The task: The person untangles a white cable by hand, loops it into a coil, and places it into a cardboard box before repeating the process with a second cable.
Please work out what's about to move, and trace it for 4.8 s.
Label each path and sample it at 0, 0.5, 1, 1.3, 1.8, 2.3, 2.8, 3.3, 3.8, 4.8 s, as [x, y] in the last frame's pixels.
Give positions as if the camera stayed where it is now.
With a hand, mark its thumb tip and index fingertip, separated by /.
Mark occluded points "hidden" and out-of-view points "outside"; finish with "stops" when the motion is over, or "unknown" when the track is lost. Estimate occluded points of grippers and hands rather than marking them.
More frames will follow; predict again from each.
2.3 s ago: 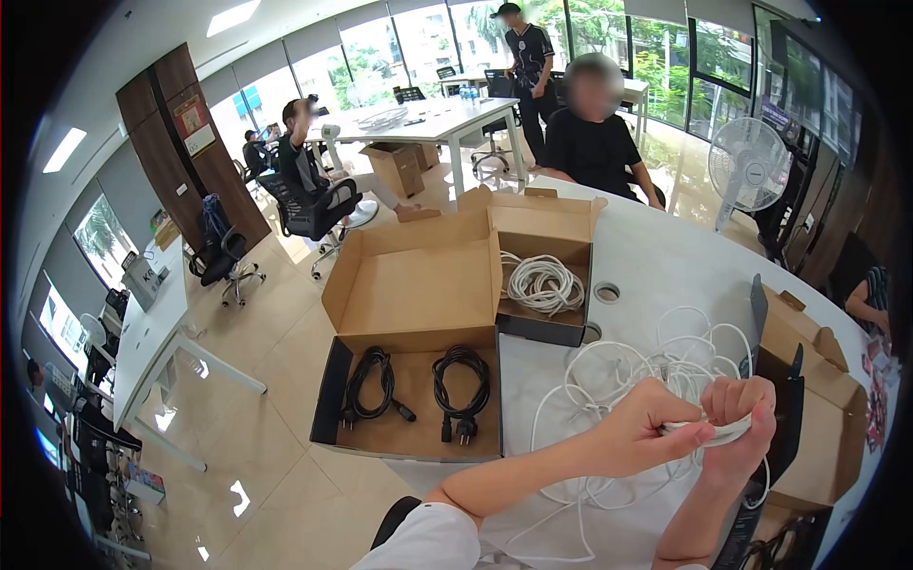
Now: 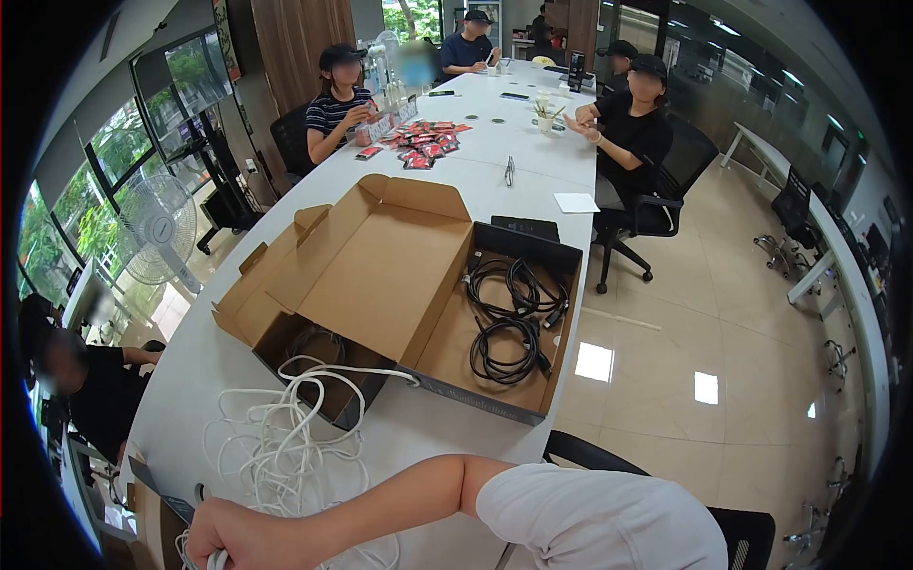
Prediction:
white cable: hidden hidden outside outside outside outside outside [196, 428] [199, 395] [201, 536]

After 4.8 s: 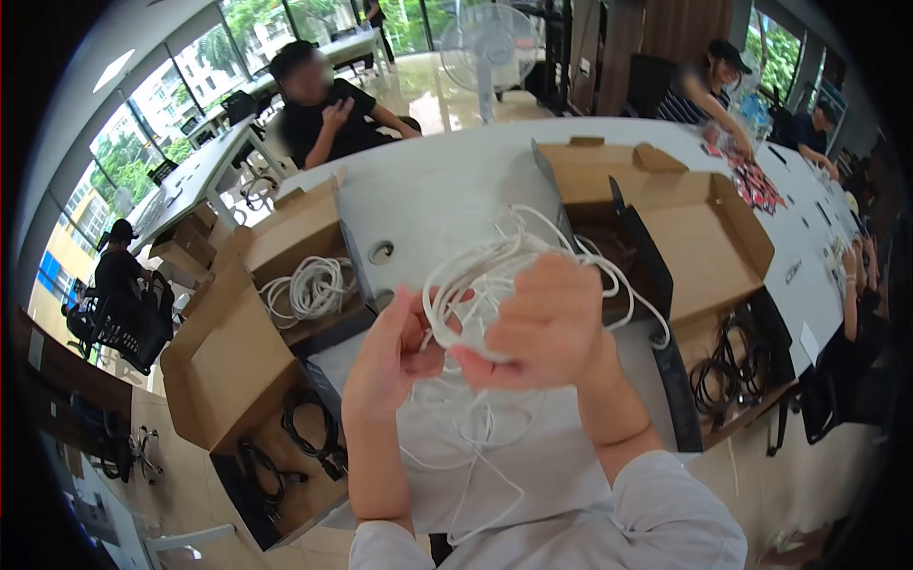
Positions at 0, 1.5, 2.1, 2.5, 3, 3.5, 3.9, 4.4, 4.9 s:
white cable: [478, 292] [601, 390] [477, 273] [472, 259] [446, 287] [436, 279] [424, 279] [304, 293] [349, 279]
left hand: [411, 293]/[460, 293] [519, 386]/[540, 370] [446, 306]/[460, 293] [447, 297]/[433, 267] [432, 309]/[423, 287] [378, 345]/[419, 354] [344, 333]/[392, 358] [248, 328]/[288, 347] [271, 312]/[293, 333]
right hand: [468, 336]/[519, 345] [651, 400]/[619, 428] [519, 245]/[528, 289] [510, 218]/[529, 257] [487, 263]/[508, 295] [540, 220]/[528, 272] [505, 227]/[493, 280] [446, 290]/[430, 332] [460, 256]/[420, 251]

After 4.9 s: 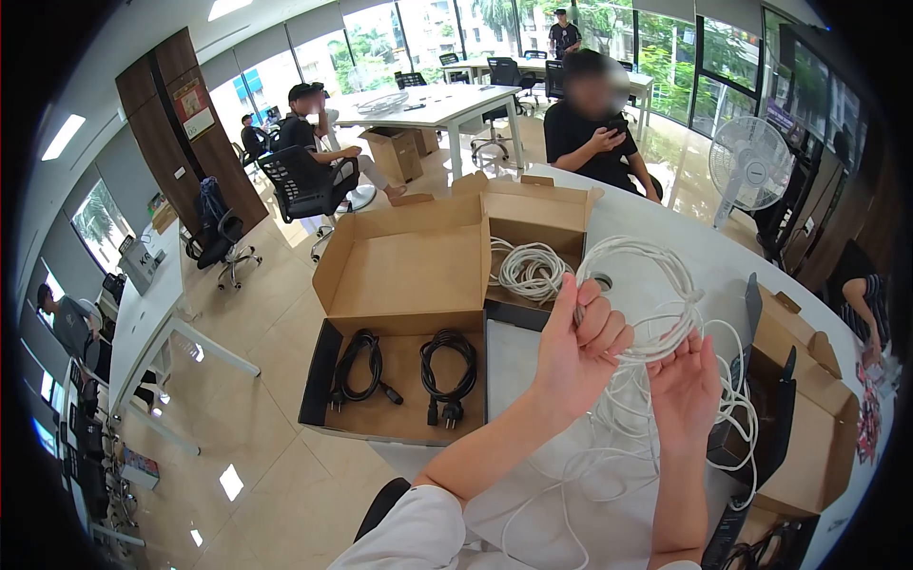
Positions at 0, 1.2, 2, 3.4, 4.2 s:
white cable: [642, 299] [636, 304] [591, 301] [625, 300] [699, 339]
left hand: [566, 275]/[583, 306] [540, 281]/[563, 325] [483, 274]/[501, 312] [467, 258]/[481, 284] [573, 271]/[571, 297]
right hand: [710, 339]/[689, 316] [729, 326]/[713, 317] [760, 328]/[742, 309] [787, 342]/[775, 338] [835, 391]/[837, 355]

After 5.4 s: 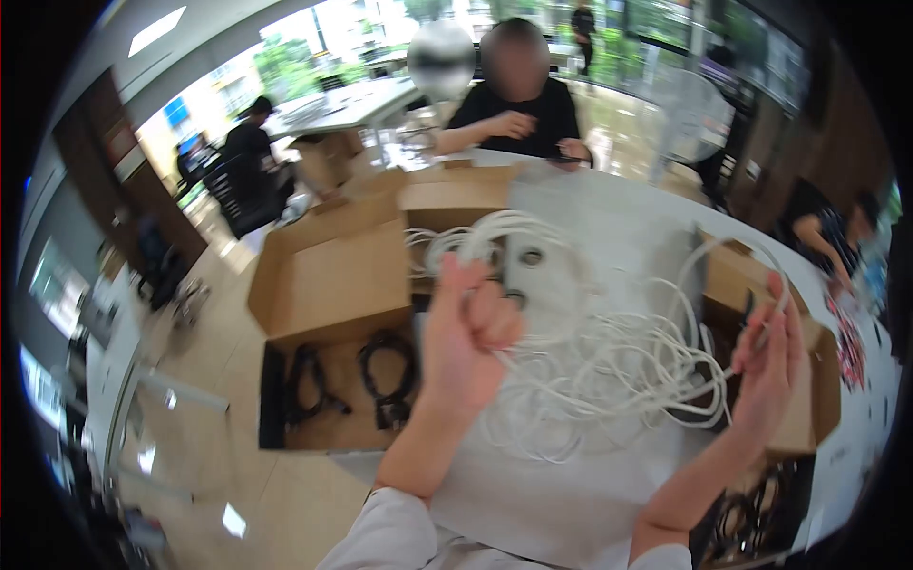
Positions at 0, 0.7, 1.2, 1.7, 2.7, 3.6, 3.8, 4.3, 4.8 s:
white cable: [531, 278] [488, 264] [566, 289] [545, 281] [571, 309] [586, 327] [585, 325] [581, 334] [627, 310]
left hand: [443, 256]/[471, 286] [404, 267]/[438, 294] [477, 268]/[504, 305] [473, 256]/[496, 306] [520, 276]/[532, 315] [546, 299]/[574, 341] [549, 294]/[587, 334] [543, 270]/[601, 305] [582, 318]/[557, 251]
right hand: [780, 316]/[777, 278] [589, 410]/[552, 391] [663, 293]/[655, 264] [608, 286]/[596, 245] [594, 320]/[610, 282] [597, 337]/[584, 300] [602, 325]/[590, 293] [630, 307]/[616, 288] [694, 278]/[682, 261]

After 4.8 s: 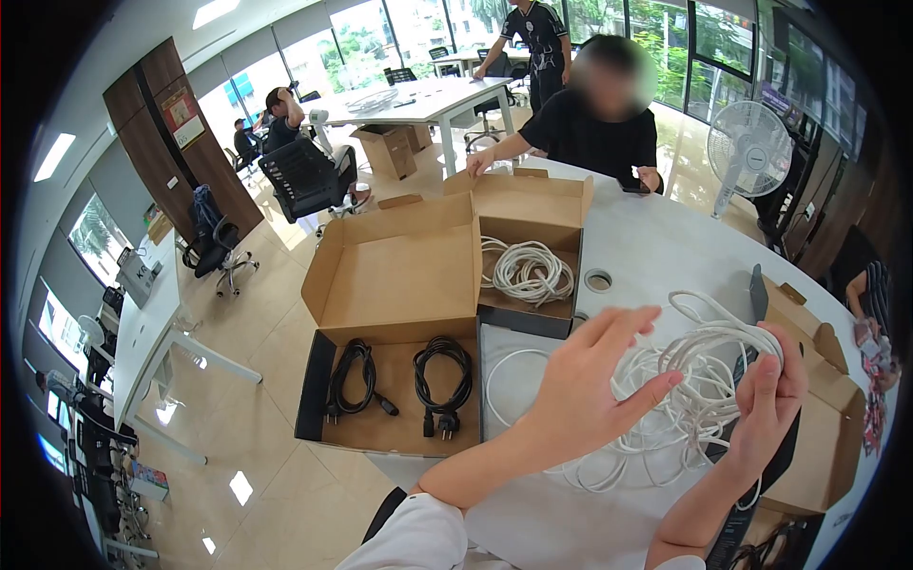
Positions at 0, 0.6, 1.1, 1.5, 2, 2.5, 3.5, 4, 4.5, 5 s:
white cable: [706, 373] [715, 366] [702, 367] [706, 364] [687, 367] [689, 350] [742, 346] [730, 348] [693, 354] [709, 361]
left hand: [671, 380]/[659, 310] [649, 342]/[641, 278] [638, 312]/[651, 315] [595, 287]/[598, 272] [635, 311]/[640, 282] [656, 337]/[663, 293] [635, 391]/[679, 352] [636, 335]/[654, 320] [670, 369]/[688, 332] [690, 413]/[698, 349]
right hand: [771, 355]/[761, 332] [772, 342]/[754, 320] [769, 323]/[745, 304] [765, 327]/[740, 309] [745, 325]/[719, 313] [731, 322]/[720, 306] [791, 312]/[776, 309] [789, 312]/[782, 340] [744, 305]/[733, 331] [751, 317]/[725, 317]

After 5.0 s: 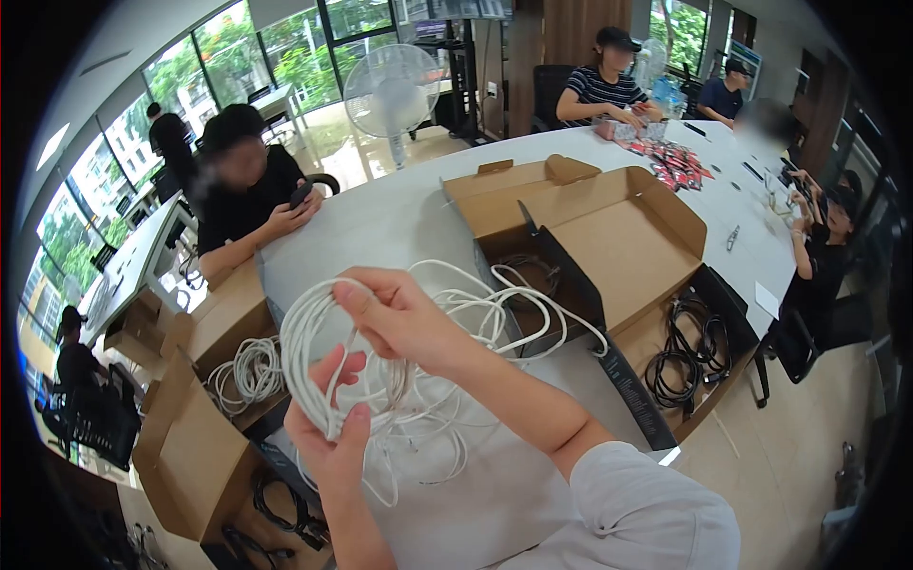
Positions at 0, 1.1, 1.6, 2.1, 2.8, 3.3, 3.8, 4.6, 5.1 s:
white cable: [340, 356] [361, 372] [360, 370] [369, 370] [353, 377] [317, 376] [293, 371] [279, 366] [413, 356]
left hand: [365, 409]/[333, 350] [436, 456]/[420, 397] [460, 432]/[429, 393] [466, 446]/[443, 399] [436, 459]/[434, 433] [307, 459]/[324, 462] [231, 412]/[262, 442] [235, 408]/[265, 426] [342, 375]/[357, 379]
right hand: [341, 286]/[325, 308] [341, 290]/[335, 327] [351, 281]/[341, 324] [354, 289]/[353, 331] [357, 289]/[354, 332] [335, 314]/[337, 348] [322, 351]/[311, 325] [337, 438]/[334, 418] [455, 439]/[459, 418]

